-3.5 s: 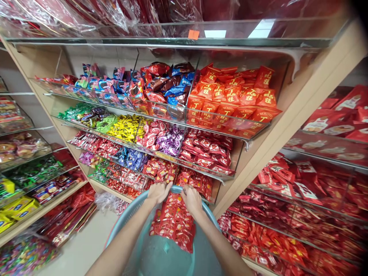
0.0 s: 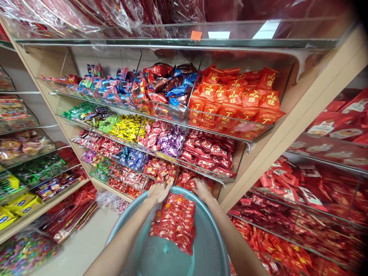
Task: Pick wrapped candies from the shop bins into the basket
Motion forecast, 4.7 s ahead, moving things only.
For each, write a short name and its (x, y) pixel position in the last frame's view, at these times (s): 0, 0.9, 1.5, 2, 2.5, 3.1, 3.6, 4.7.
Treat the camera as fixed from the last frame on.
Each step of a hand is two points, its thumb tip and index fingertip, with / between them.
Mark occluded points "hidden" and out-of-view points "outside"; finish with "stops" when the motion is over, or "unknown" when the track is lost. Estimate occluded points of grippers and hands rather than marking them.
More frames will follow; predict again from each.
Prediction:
red wrapped candy: hidden hidden hidden hidden hidden hidden (200, 189) (187, 205)
right hand: (195, 188)/(192, 180) (197, 189)/(195, 180) (185, 206)/(184, 195) (191, 192)/(190, 186) (197, 190)/(193, 180) (198, 191)/(196, 180) (198, 193)/(197, 181) (184, 219)/(183, 204)

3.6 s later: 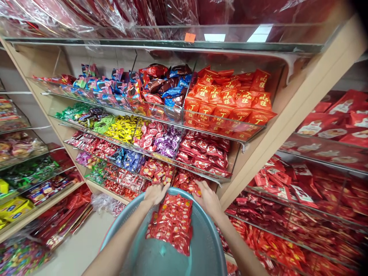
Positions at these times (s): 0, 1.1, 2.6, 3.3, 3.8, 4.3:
teal plastic basket: (164, 244) (163, 247) (164, 232) (164, 227) (164, 235) (163, 237)
red wrapped candy: (197, 189) (184, 206) hidden hidden hidden hidden
right hand: (195, 193)/(194, 182) (181, 220)/(179, 205) (199, 165)/(194, 164) unknown

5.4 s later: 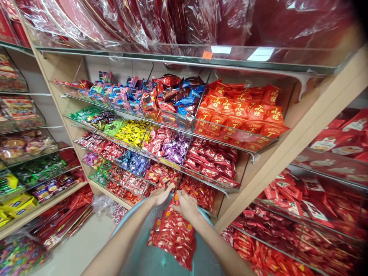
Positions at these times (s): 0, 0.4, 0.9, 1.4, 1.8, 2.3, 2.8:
red wrapped candy: hidden hidden hidden hidden hidden (192, 189) (174, 204)
right hand: (174, 206)/(177, 195) (171, 206)/(176, 197) (171, 207)/(177, 193) (197, 198)/(189, 190) (199, 202)/(192, 194) (192, 193)/(193, 185) (173, 225)/(172, 213)

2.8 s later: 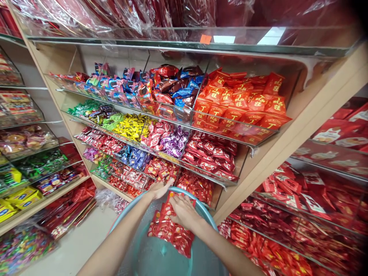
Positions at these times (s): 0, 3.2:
teal plastic basket: (167, 242) (138, 247)
left hand: (172, 181)/(166, 192) (124, 189)/(116, 195)
right hand: (171, 217)/(171, 205) (188, 263)/(186, 247)

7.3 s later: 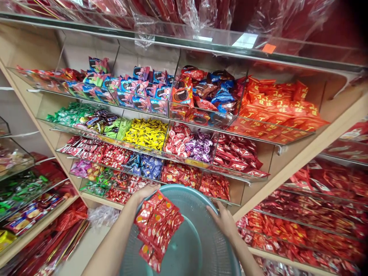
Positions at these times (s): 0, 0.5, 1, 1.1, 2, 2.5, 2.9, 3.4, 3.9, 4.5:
dark red candy packet: hidden hidden hidden hidden (191, 221) (186, 226) (190, 229) stops
right hand: (210, 207)/(211, 201) (180, 177)/(186, 172) (180, 178)/(186, 171) (181, 179)/(187, 172) (198, 227)/(194, 213) (192, 233)/(188, 217) (193, 198)/(193, 197) (171, 179)/(170, 175) (170, 183)/(169, 174) (168, 182)/(167, 172)

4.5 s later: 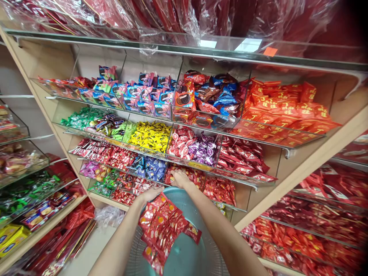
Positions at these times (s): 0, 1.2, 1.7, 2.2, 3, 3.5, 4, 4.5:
teal plastic basket: (179, 242) hidden (182, 250) stops
dark red candy packet: hidden (191, 220) (188, 221) (201, 221) (196, 227) (195, 228) hidden hidden
right hand: (172, 184)/(170, 174) (193, 217)/(194, 217) (190, 215)/(190, 214) (203, 214)/(202, 216) (196, 238)/(198, 228) (196, 238)/(197, 228) (194, 238)/(194, 223) (166, 266)/(165, 256)

